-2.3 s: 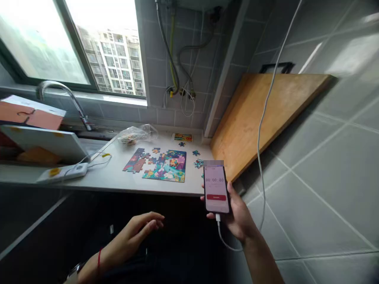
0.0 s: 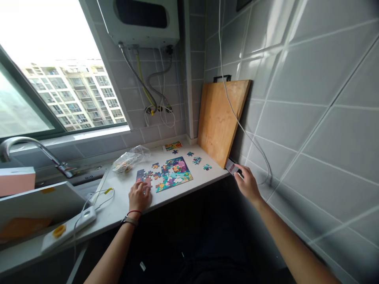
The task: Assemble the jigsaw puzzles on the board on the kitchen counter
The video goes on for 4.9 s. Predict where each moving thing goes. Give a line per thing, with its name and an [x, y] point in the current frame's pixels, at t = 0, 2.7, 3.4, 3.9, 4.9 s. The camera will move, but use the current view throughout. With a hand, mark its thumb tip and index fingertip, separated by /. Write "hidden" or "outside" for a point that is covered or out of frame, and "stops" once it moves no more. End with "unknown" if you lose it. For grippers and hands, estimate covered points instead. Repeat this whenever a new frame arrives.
smartphone with white cable: [233, 167] hidden [229, 160] hidden hidden
left hand: [147, 186]/[148, 185] [153, 187]/[151, 186] [150, 186]/[149, 179] [139, 175]/[146, 171] [139, 177]/[143, 172]

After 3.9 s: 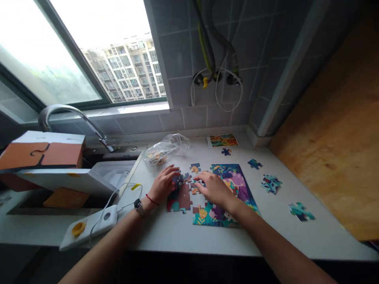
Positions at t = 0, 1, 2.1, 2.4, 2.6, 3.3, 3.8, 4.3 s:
small brown and blue puzzle section: [179, 195] [181, 195] [182, 201] stops
left hand: [171, 179]/[181, 176] [172, 181]/[177, 176] [177, 190]/[180, 185] [177, 188]/[180, 186] [177, 187]/[180, 186] [177, 186]/[180, 186] [180, 195]/[185, 188] [180, 192]/[183, 188]
right hand: [197, 183]/[191, 181] [190, 186]/[185, 181] [186, 192]/[181, 188] [187, 192]/[182, 187] [188, 192]/[181, 188] [188, 188]/[183, 184] [197, 191]/[195, 182] [197, 191]/[196, 184]

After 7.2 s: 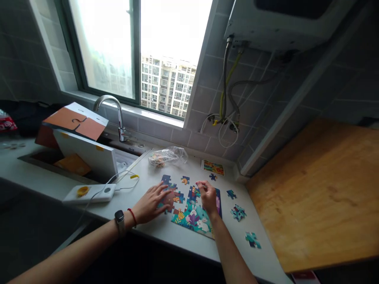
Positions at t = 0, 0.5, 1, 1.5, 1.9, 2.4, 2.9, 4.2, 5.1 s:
left hand: [167, 202]/[171, 191] [171, 214]/[173, 198] [167, 208]/[171, 202] [167, 209]/[168, 203] [167, 208]/[168, 205] [163, 205]/[166, 203] [161, 198]/[163, 201] [178, 209]/[179, 194] [185, 200]/[190, 188]
right hand: [198, 183]/[194, 186] [195, 218]/[199, 203] [181, 223]/[188, 206] [189, 218]/[194, 205] [220, 211]/[216, 205] [234, 212]/[237, 208] [234, 208]/[236, 205] [220, 188]/[225, 201] [209, 195]/[207, 196]

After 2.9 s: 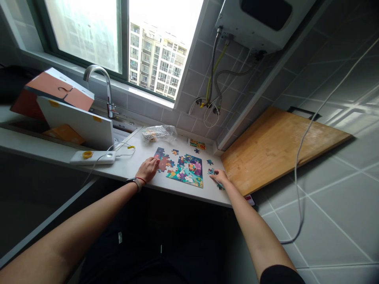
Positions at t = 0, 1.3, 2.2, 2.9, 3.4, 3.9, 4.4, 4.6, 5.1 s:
left hand: [158, 161]/[159, 165] [171, 170]/[171, 160] [177, 163]/[181, 155] [171, 165]/[175, 156] [164, 174]/[175, 160] [164, 170]/[173, 162] [169, 169]/[175, 163] stops
right hand: [211, 170]/[213, 169] [203, 155]/[206, 164] [194, 161]/[193, 162] [176, 167]/[174, 164] [175, 168]/[173, 167] stops

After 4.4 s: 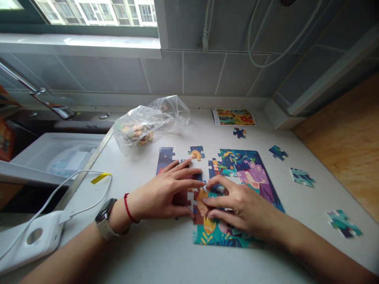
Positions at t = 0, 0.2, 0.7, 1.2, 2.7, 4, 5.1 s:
left hand: [194, 215]/[205, 189] [193, 211]/[200, 183] [194, 205]/[202, 182] [195, 190]/[206, 180] [194, 189]/[210, 183] [195, 195]/[209, 179] [206, 196]/[210, 193]
right hand: [211, 212]/[206, 212] [211, 210]/[204, 209] [209, 211]/[204, 210] [211, 211]/[205, 210] [208, 211]/[199, 204] [210, 227]/[213, 224] [207, 224]/[208, 217]

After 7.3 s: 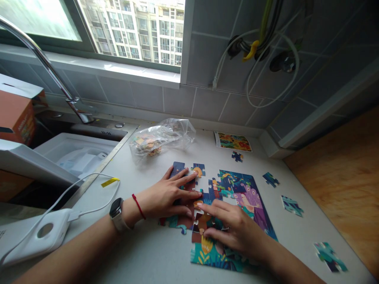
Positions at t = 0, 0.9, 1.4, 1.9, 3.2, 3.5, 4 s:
left hand: [191, 215]/[202, 195] [193, 206]/[199, 206] [193, 209]/[202, 201] [193, 211]/[200, 200] [192, 212]/[201, 192] [195, 224]/[202, 184] [197, 227]/[201, 188]
right hand: [205, 233]/[195, 207] [205, 231]/[201, 222] [207, 228]/[202, 225] [208, 228]/[201, 223] [206, 225]/[201, 213] [204, 226]/[200, 214] [206, 228]/[196, 217]

